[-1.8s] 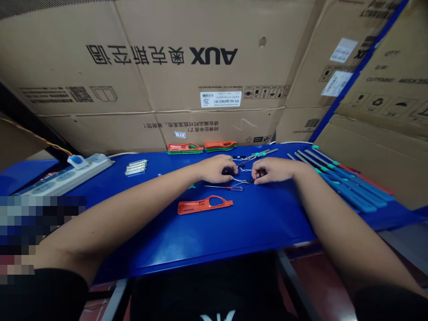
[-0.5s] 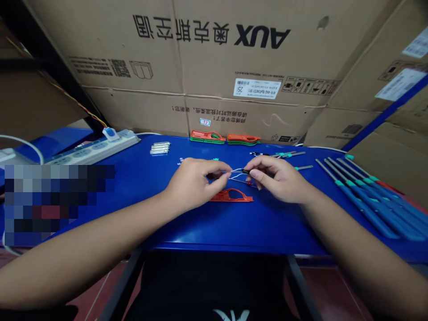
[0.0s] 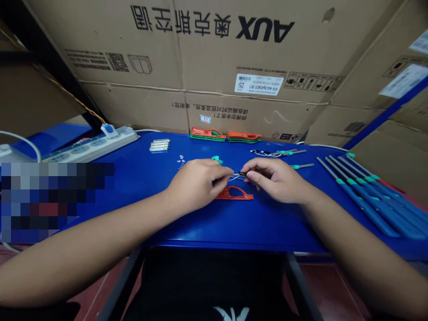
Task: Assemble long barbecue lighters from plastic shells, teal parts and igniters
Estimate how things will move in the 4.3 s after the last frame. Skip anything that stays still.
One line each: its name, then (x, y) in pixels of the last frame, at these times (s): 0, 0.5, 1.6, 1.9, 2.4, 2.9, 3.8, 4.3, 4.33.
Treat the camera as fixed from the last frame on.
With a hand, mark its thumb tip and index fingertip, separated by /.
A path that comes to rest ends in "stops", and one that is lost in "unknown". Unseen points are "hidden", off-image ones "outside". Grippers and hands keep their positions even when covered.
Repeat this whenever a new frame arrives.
wired igniter with metal tube and teal collar: (244, 175) (245, 178) (250, 178) (252, 179) (248, 181) (252, 188) (249, 203) (253, 216) (253, 216)
left hand: (229, 176)/(234, 175) (237, 187)/(243, 168) (239, 181)/(240, 181) (238, 180)/(242, 178) (236, 185)/(236, 183) (224, 165)/(220, 176) (222, 200)/(222, 199) (226, 196)/(231, 196) (226, 196)/(230, 195)
right hand: (247, 175)/(241, 175) (245, 183)/(243, 178) (250, 184)/(239, 173) (249, 183)/(247, 182) (246, 185)/(240, 185) (245, 190)/(241, 190) (251, 208)/(248, 204) (239, 200)/(233, 194) (239, 199)/(232, 192)

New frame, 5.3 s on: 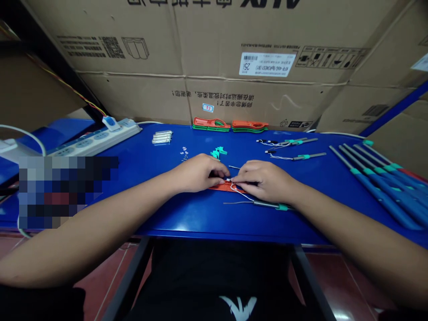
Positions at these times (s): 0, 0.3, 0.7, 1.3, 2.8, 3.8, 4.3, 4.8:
orange plastic lighter shell: (226, 186) (226, 187) (231, 187) (231, 187) (237, 191) (241, 191) stops
wired igniter with metal tube and teal collar: (262, 204) (262, 204) (243, 196) (254, 201) (248, 199) (263, 194) stops
left hand: (223, 182)/(230, 180) (221, 182)/(229, 183) (226, 184)/(234, 186) (226, 194)/(234, 192) (228, 201)/(237, 201) stops
right hand: (238, 184)/(229, 186) (237, 186)/(229, 188) (240, 198)/(244, 194) (256, 196)/(256, 201) (254, 199)/(246, 204) (271, 193)/(262, 198) (267, 192)/(258, 198) (266, 192)/(257, 197)

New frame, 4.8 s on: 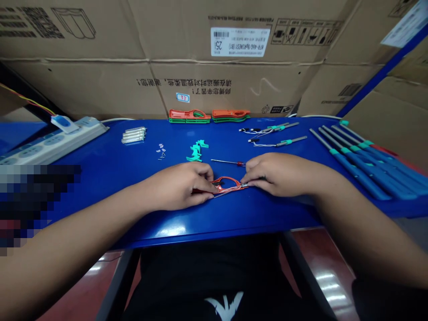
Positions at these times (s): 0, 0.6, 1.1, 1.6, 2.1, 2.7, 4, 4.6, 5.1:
orange plastic lighter shell: (223, 185) (217, 178) (214, 178) (214, 178) (215, 178) stops
wired igniter with metal tube and teal collar: (245, 185) (237, 176) (224, 179) (218, 182) (218, 181) (219, 179) (236, 175) (236, 174) (235, 179)
left hand: (210, 195)/(223, 194) (207, 187)/(218, 185) stops
right hand: (250, 184)/(242, 189) (245, 177)/(237, 179) (233, 185)/(225, 184) (229, 181)/(224, 184) (229, 181)/(225, 183) (229, 180)/(229, 182) (241, 175)/(233, 177) (240, 172)/(237, 178) (240, 179)/(235, 180)

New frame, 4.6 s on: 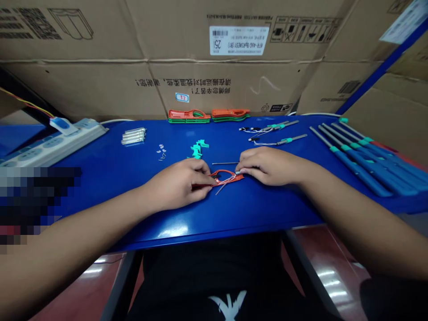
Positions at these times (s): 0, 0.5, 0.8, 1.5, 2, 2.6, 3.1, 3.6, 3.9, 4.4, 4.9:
orange plastic lighter shell: (220, 179) (219, 179) (219, 180) (213, 181) (214, 182) (213, 186) (212, 185) (203, 189) stops
wired igniter with metal tube and teal collar: (238, 173) (237, 178) (238, 178) (226, 184) (226, 187) (223, 189) (228, 192) (237, 184) (227, 191) stops
teal plastic trigger: hidden hidden hidden hidden hidden hidden hidden hidden hidden (220, 169) (213, 160)
left hand: (210, 189)/(220, 185) (209, 188)/(219, 185) (211, 189)/(223, 186) (211, 191)/(222, 190) (213, 193)/(223, 191) (212, 197)/(218, 195) (207, 193)/(218, 194) (201, 179)/(209, 177) (184, 156)/(185, 151) (213, 171)/(212, 175) (216, 170)/(217, 174)
right hand: (242, 171)/(238, 177) (242, 178)/(236, 179) (244, 179)/(236, 178) (234, 185)/(228, 187) (232, 185)/(230, 186) (231, 188)/(231, 191) (233, 196)/(230, 198) (234, 188)/(221, 178) (236, 172)/(225, 160) (223, 174)/(216, 167) (217, 172)/(222, 174)

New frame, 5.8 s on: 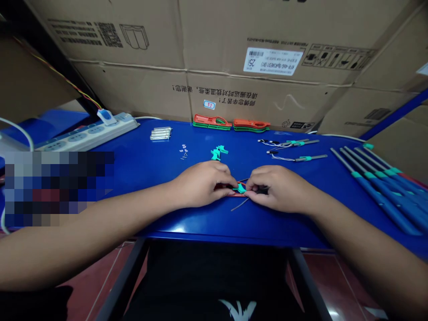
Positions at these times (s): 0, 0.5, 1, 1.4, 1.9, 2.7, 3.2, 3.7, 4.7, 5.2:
orange plastic lighter shell: (233, 191) (233, 191) (233, 191) (233, 191) (226, 190) (224, 192) (224, 192) (224, 191) (228, 184) (227, 186)
wired igniter with metal tube and teal collar: (245, 198) (245, 198) (245, 198) (245, 198) (245, 198) (245, 198) (245, 198) (245, 198) (245, 198) (249, 188)
left hand: (233, 192)/(240, 189) (226, 184)/(233, 184) (224, 184)/(229, 185) (224, 183)/(229, 185) (226, 185)/(230, 187) (227, 189)/(229, 188) (228, 189)/(229, 188) (223, 205)/(231, 190) (223, 192)/(230, 182) (221, 192)/(239, 184)
right hand: (249, 192)/(249, 195) (250, 192)/(247, 198) (250, 192)/(252, 198) (245, 192)/(249, 198) (248, 192)/(250, 194) (247, 194)/(249, 199) (247, 194)/(247, 197) (239, 194)/(242, 199) (244, 170)/(248, 174) (253, 189)/(247, 191)

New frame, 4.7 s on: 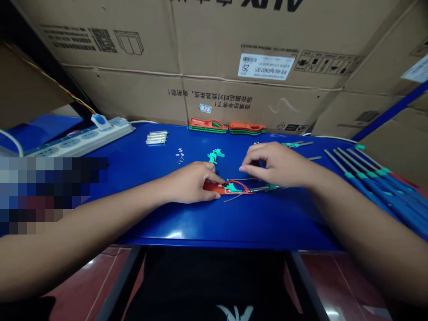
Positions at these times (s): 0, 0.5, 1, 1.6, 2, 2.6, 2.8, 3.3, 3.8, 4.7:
wired igniter with metal tube and teal collar: (261, 188) (245, 192) (247, 191) (248, 192) (245, 193) (245, 193) (245, 193) (245, 193) (245, 193) (237, 197)
clear gas cartridge: hidden hidden hidden (160, 141) (158, 139) (155, 175) (155, 175) hidden hidden hidden
tiny white plastic part: hidden hidden hidden hidden hidden (178, 157) (177, 155) (209, 171) (214, 176) (222, 184)
left hand: (220, 196)/(227, 185) (218, 196)/(236, 187) (218, 196)/(235, 189) (158, 137)/(159, 136) (161, 145)/(160, 139) (177, 160)/(172, 159) (178, 155)/(173, 156) (208, 172)/(204, 173) (203, 176)/(194, 176) (223, 193)/(220, 185)
right hand: (241, 173)/(244, 177) (249, 192)/(244, 194) (249, 194)/(247, 198) (245, 183)/(249, 187) (245, 182)/(248, 186) (244, 188)/(246, 190) (244, 189)/(245, 190) (231, 180)/(227, 179) (234, 174)/(233, 178) (230, 182)/(229, 185)

